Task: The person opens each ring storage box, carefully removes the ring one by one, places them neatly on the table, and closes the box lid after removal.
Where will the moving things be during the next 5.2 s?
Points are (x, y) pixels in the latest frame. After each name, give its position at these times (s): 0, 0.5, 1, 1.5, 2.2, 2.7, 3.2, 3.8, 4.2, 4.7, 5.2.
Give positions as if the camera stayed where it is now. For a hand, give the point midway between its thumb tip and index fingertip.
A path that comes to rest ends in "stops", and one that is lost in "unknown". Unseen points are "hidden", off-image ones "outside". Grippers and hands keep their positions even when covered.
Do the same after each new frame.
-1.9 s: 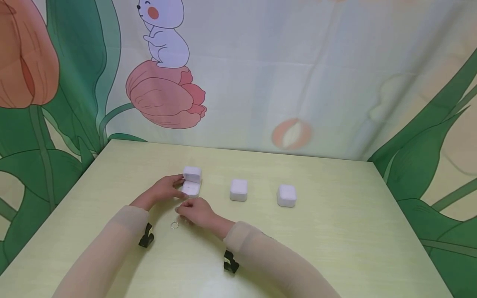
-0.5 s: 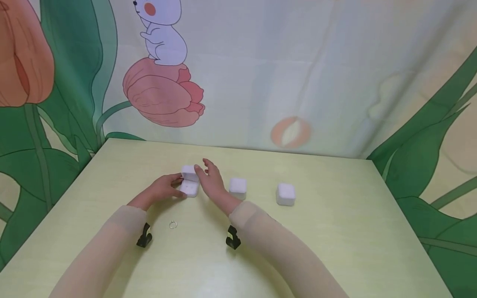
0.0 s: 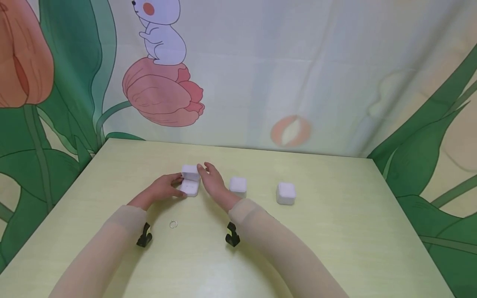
right hand: (201, 162) (200, 165) (198, 166) (197, 166) (196, 167) (195, 168) (195, 171) (194, 174) (193, 176) stops

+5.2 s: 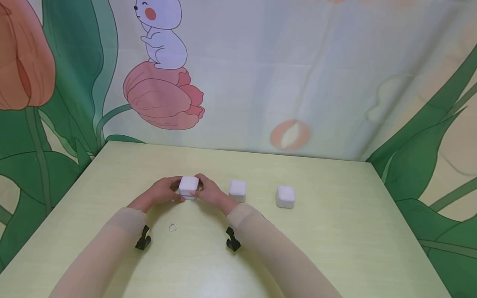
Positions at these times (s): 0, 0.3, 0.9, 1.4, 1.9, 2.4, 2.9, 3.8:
left hand: (186, 184) (186, 184) (187, 184) (187, 184) (186, 184) (185, 183) (184, 181) (167, 164)
right hand: (192, 181) (193, 182) (193, 182) (193, 181) (193, 182) (193, 181) (194, 177) (206, 170)

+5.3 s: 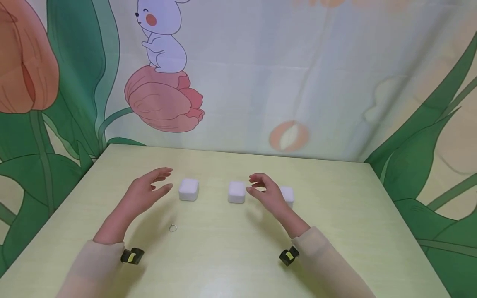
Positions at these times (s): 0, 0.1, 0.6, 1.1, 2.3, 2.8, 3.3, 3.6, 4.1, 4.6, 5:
left hand: (175, 174) (177, 174) (194, 177) (211, 179) (226, 182) (227, 184) stops

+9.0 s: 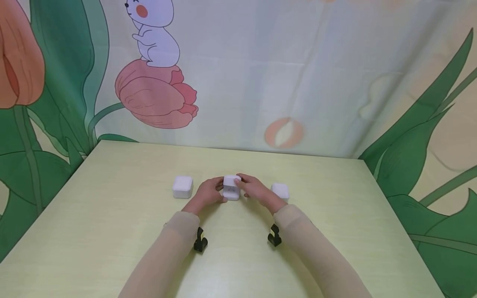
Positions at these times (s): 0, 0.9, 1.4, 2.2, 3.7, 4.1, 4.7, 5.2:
right hand: (231, 174) (232, 172) (231, 171) (231, 172) (243, 164) (242, 166) (235, 179) (232, 183)

